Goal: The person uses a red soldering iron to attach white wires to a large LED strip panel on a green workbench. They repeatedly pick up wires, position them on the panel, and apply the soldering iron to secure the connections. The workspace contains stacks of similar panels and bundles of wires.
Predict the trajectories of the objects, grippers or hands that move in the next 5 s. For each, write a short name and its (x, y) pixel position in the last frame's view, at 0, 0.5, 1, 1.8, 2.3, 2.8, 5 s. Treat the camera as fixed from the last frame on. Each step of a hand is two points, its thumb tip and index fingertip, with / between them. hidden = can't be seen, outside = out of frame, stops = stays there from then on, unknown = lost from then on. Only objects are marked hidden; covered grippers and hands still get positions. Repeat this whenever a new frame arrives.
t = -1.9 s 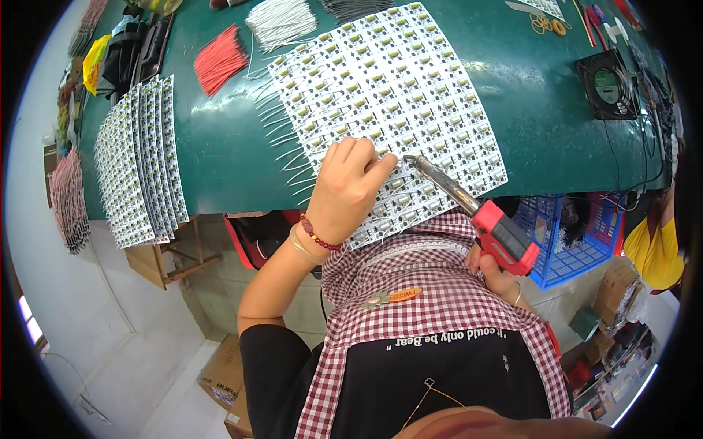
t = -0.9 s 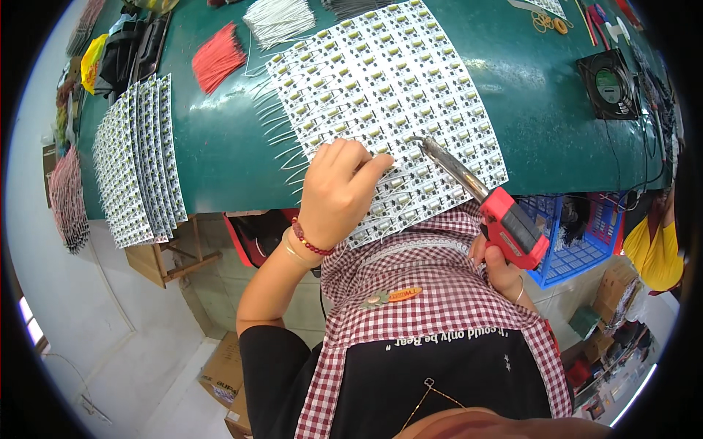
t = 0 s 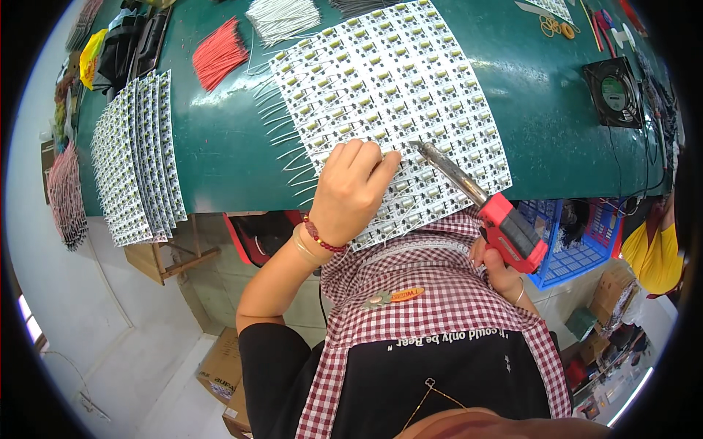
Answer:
red soldering iron: (499, 215) (493, 212) (490, 212) (493, 214) (489, 215) (490, 216) (500, 190)
left hand: (377, 168)/(394, 156) (368, 155)/(387, 146) (370, 154)/(389, 144) (371, 153)/(389, 144) (370, 156)/(386, 144) (369, 156)/(387, 144) (369, 150)/(385, 140)
right hand: (483, 253)/(474, 242) (481, 249)/(472, 246) (477, 249)/(472, 257) (476, 252)/(470, 251) (477, 251)/(472, 257) (475, 252)/(470, 255) (486, 224)/(482, 204)

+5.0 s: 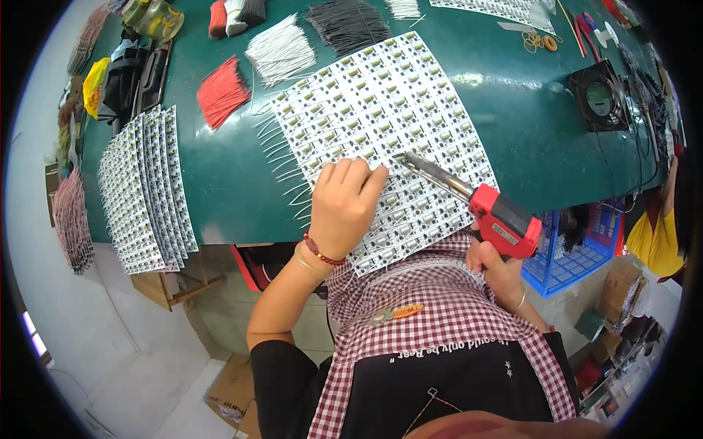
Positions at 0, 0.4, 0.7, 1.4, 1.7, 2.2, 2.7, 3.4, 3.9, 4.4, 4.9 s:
red soldering iron: (491, 209) (480, 219) (485, 219) (489, 219) (495, 214) (486, 212) (475, 220) (480, 220) (498, 206) (478, 198) (486, 198)
right hand: (479, 241)/(475, 223) (469, 253)/(471, 240) (470, 258)/(470, 240) (473, 253)/(475, 231) (479, 249)/(479, 223) (473, 248)/(471, 251) (464, 253)/(463, 249) (467, 255)/(463, 248) (482, 245)/(481, 214) (469, 240)/(467, 237) (472, 240)/(471, 232)

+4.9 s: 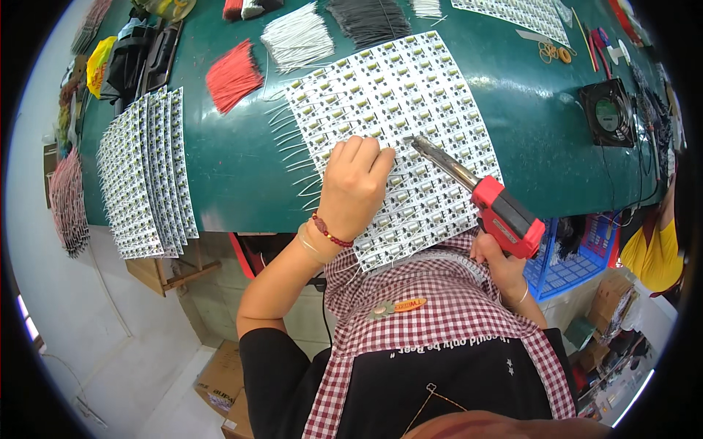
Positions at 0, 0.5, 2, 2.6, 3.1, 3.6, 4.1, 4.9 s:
red soldering iron: (492, 200) (485, 203) (540, 173) (532, 162) (526, 172) (529, 183) (527, 180) (508, 223)
left hand: (380, 164)/(390, 154) (380, 163)/(391, 155) (416, 219)/(419, 215) (407, 213)/(409, 209) (402, 209)/(407, 206) (408, 220)/(409, 218) (377, 224)/(378, 222) (451, 260)/(448, 263)
right hand: (475, 240)/(475, 233) (469, 241)/(472, 231) (540, 193)/(520, 179) (526, 186)/(507, 170) (518, 196)/(497, 174) (521, 206)/(503, 188) (518, 202)/(498, 180) (478, 277)/(481, 242)

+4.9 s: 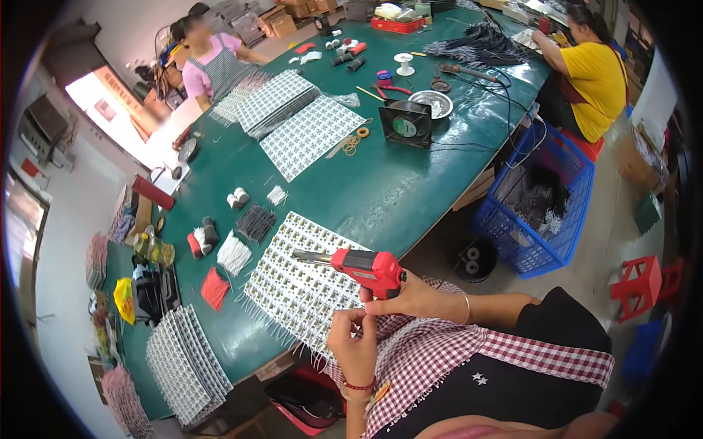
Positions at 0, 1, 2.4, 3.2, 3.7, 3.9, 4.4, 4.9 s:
red soldering iron: (360, 267) (359, 278) (389, 283) (402, 279) (399, 268) (399, 271) (397, 265) (386, 257)
left hand: (370, 315)/(365, 318) (367, 314)/(364, 317) (302, 318)/(305, 311) (306, 308)/(310, 299) (306, 303)/(309, 293) (304, 303)/(308, 293) (305, 303)/(308, 293) (300, 305)/(302, 294)
right hand: (368, 308)/(363, 290) (371, 307)/(364, 280) (393, 312)/(394, 305) (408, 311)/(404, 294) (404, 301)/(398, 285) (405, 302)/(401, 287) (400, 298)/(396, 280) (390, 288)/(387, 270)

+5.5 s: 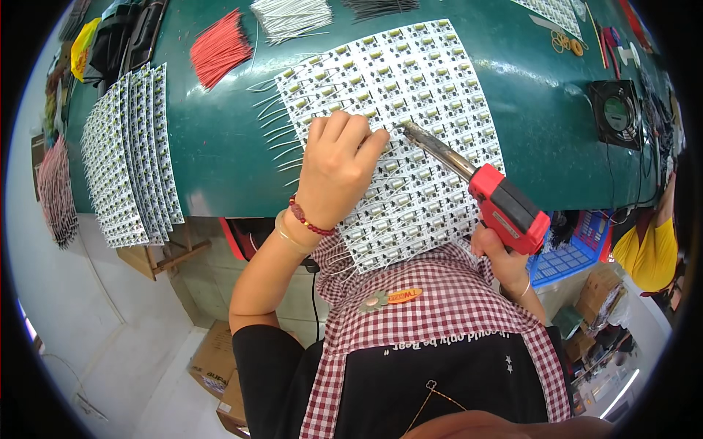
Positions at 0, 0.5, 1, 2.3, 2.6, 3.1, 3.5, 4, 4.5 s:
red soldering iron: (493, 192) (499, 192) (493, 186) (501, 188) (519, 183) (590, 175) (596, 178) (596, 170) (596, 169)
left hand: (369, 146)/(382, 138) (370, 146)/(384, 140) (368, 133)/(381, 127) (371, 133)/(381, 127) (367, 133)/(379, 127) (434, 20)/(439, 3) outside outside outside
right hand: (476, 232)/(479, 214) (481, 235)/(484, 203) (480, 228)/(483, 202) (481, 229)/(482, 200) (501, 224)/(497, 193) (575, 201)/(562, 174) (583, 201)/(572, 176) (583, 192)/(572, 168) (581, 192)/(572, 168)

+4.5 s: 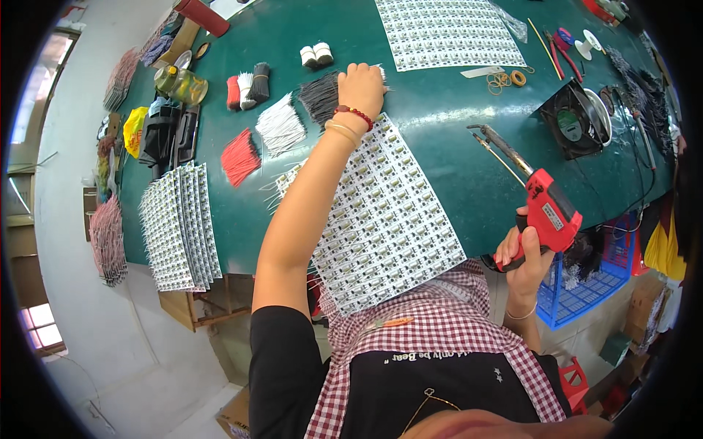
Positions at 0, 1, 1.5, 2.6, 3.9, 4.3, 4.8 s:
red soldering iron: (545, 199) (545, 201) (562, 199) (498, 179) (473, 196) (482, 203) (458, 219)
small bunch of short white wires: hidden hidden (388, 90) (458, 213) (447, 232) (438, 238) (434, 247)
left hand: (381, 87)/(376, 83) (377, 92)/(383, 82) (382, 94)/(393, 94) (451, 216)/(455, 219) (437, 235)/(441, 230) (428, 241)/(433, 235) (426, 249)/(430, 247)
right hand: (529, 226)/(522, 206) (530, 227)/(523, 207) (547, 223)/(538, 203) (467, 215)/(474, 200) (448, 237)/(460, 224) (450, 243)/(452, 233) (438, 253)/(454, 223)

